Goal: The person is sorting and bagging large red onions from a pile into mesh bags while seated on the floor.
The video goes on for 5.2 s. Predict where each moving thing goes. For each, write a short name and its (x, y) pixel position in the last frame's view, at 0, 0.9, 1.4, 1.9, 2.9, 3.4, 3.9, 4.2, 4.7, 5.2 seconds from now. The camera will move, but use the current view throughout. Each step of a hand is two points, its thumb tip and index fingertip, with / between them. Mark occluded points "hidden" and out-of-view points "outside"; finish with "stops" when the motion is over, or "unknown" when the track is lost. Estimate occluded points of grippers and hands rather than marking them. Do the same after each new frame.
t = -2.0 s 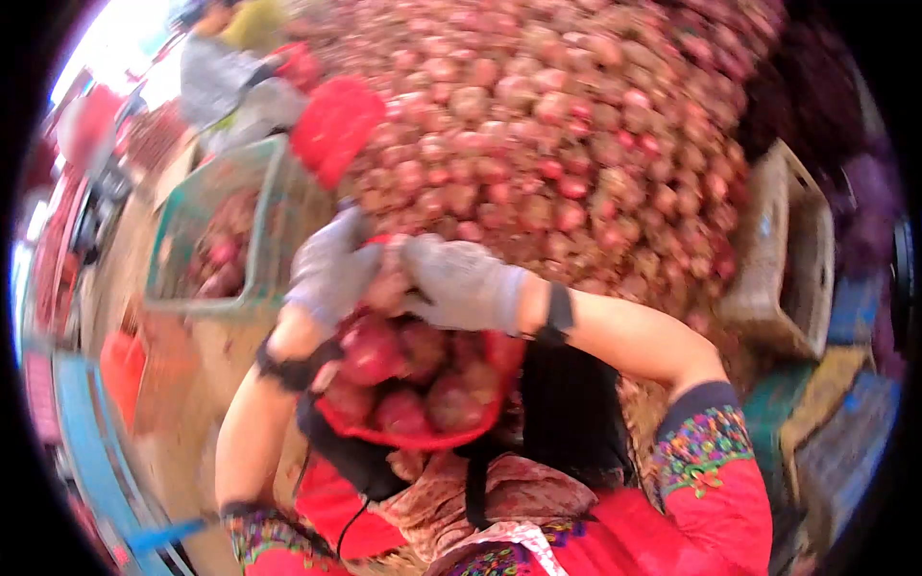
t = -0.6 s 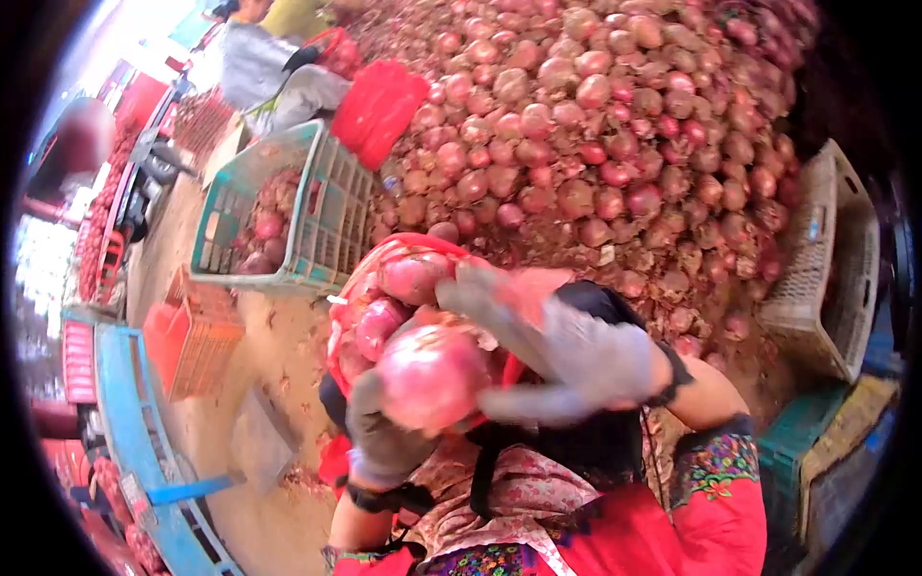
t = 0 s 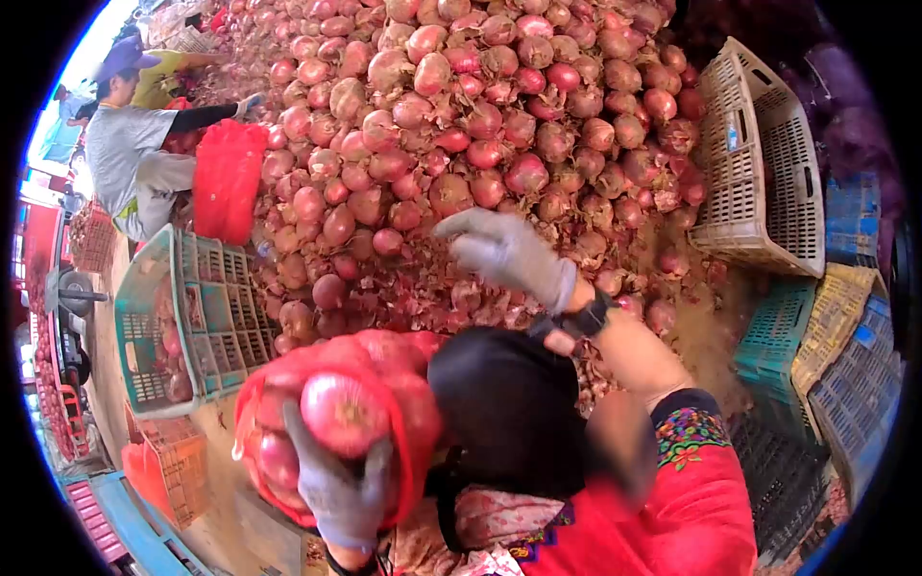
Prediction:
red mesh bag: (343, 425) (309, 490) (333, 435) (336, 445) (346, 472) (348, 445) (350, 424) (355, 434) (323, 505) (351, 409)
oval pink onion: (527, 174) (432, 280) (330, 472) stops
purple-red onion: hidden hidden (496, 172) (425, 342) (351, 533) stops
left hand: (375, 444)/(290, 396) (389, 547)/(362, 535) (383, 532)/(366, 517) unknown
right hand: (462, 248)/(449, 232) (430, 283)/(386, 257) (364, 329)/(329, 278) unknown

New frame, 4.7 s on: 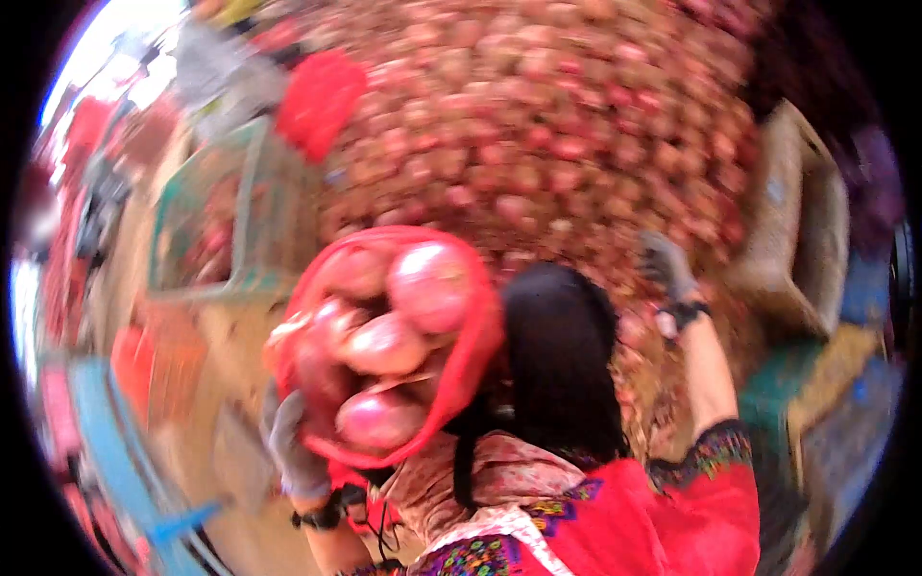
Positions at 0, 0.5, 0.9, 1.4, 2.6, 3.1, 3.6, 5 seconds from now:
red mesh bag: (389, 346) (410, 297) (417, 291) (414, 292) (371, 361) (388, 299) (386, 350) (417, 286)
red onion: hidden hidden (637, 209) hidden hidden hidden (315, 393) hidden
red onion: hidden hidden hidden (671, 319) (308, 298) hidden hidden hidden
red onion: hidden hidden hidden (680, 314) (680, 314) (680, 314) (681, 293) hidden
left hand: (298, 397)/(296, 363) (327, 347)/(323, 332) (325, 342)/(311, 327) (318, 369)/(290, 342) (258, 292)/(261, 275) (199, 235)/(201, 217) (84, 353)/(96, 329) (297, 201)/(286, 192)
right hand: (653, 241)/(639, 236) (636, 240)/(644, 234) (652, 198)/(638, 193) (342, 404)/(324, 378) (362, 352)/(315, 302) (643, 253)/(649, 246) (705, 288)/(683, 276) (686, 291)/(686, 296)

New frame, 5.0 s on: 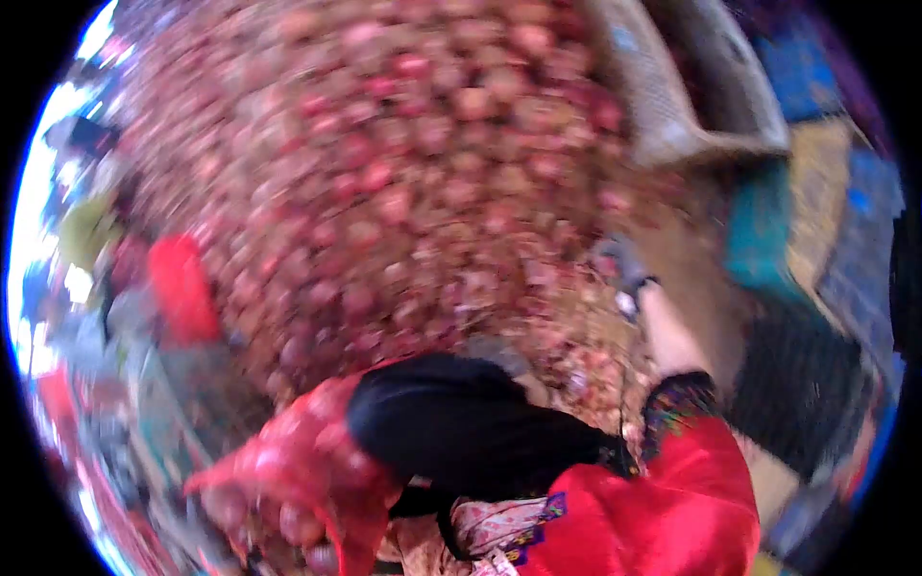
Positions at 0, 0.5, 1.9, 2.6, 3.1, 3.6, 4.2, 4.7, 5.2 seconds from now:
red mesh bag: (310, 468) outside (290, 456) (259, 565) (286, 470) (281, 505) (277, 541) (287, 499) (312, 549)
red onion: (605, 264) outside hidden hidden hidden hidden hidden hidden hidden
flaky red onion: hidden hidden (370, 172) outside hidden hidden hidden hidden hidden
red onion: hidden hidden hidden hidden (340, 219) (294, 415) outside outside outside
large red onion: hidden hidden hidden hidden hidden hidden hidden (320, 254) (232, 432)
left hand: (194, 488)/(187, 481) outside (346, 536)/(326, 531) outside (338, 569)/(328, 564) unknown
right hand: (599, 245)/(603, 250) outside/(219, 548) (382, 152)/(360, 148) outside (336, 271)/(330, 241) unknown

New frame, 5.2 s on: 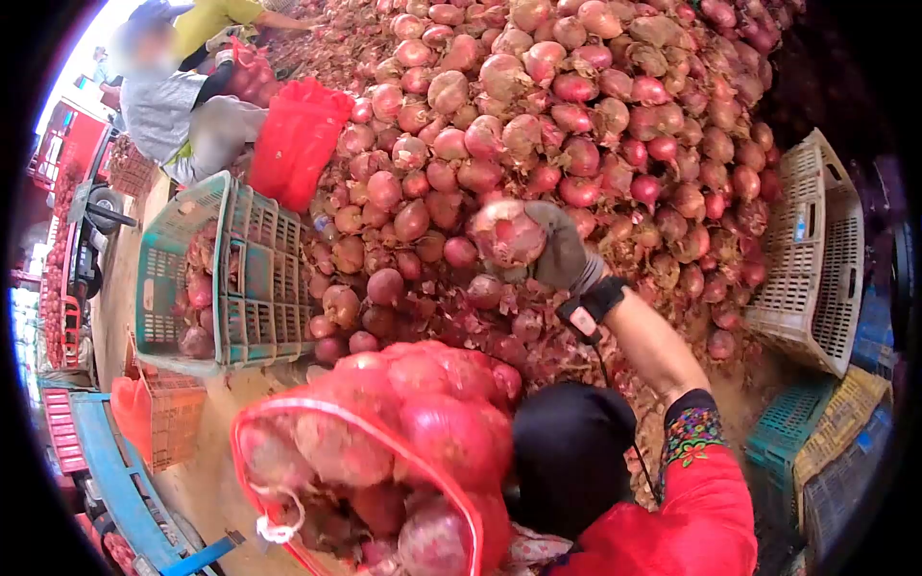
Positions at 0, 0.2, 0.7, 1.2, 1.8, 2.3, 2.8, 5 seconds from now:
red mesh bag: (410, 534) (420, 570) (397, 544) (377, 519) (358, 457) (375, 447) (392, 437) (406, 426)
large red onion: (452, 356) (318, 555) (333, 507) stops
small red onion: (460, 252) (479, 253) (515, 255) (547, 256) hidden hidden hidden hidden

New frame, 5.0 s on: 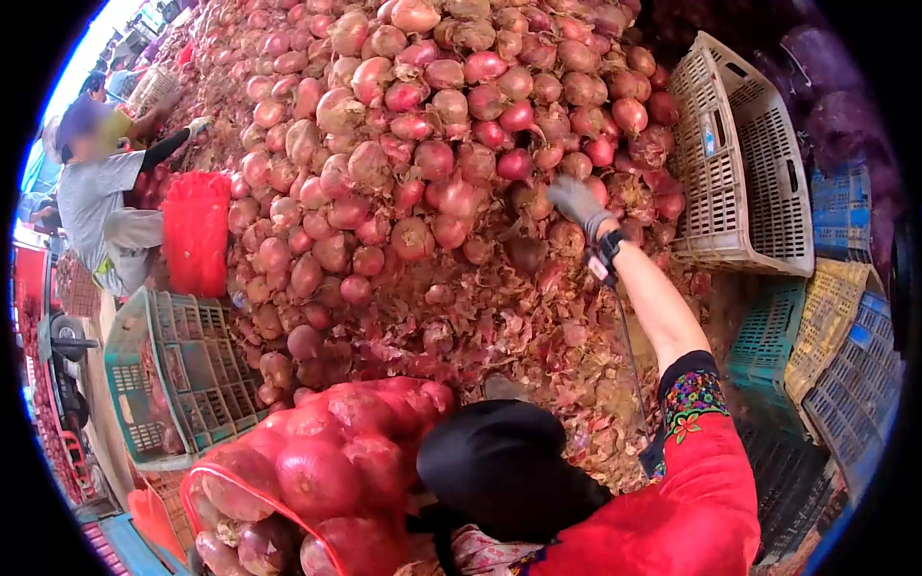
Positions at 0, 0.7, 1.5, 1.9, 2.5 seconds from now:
red mesh bag: (317, 478) (318, 461) outside (292, 574) outside
large pinkish onion: hidden (450, 228) hidden outside outside
left hand: (206, 566)/(194, 549) (201, 542)/(196, 530) outside/(210, 570) outside/(214, 564) outside/(178, 555)
right hand: (547, 200)/(544, 187) (439, 240)/(460, 203) unknown

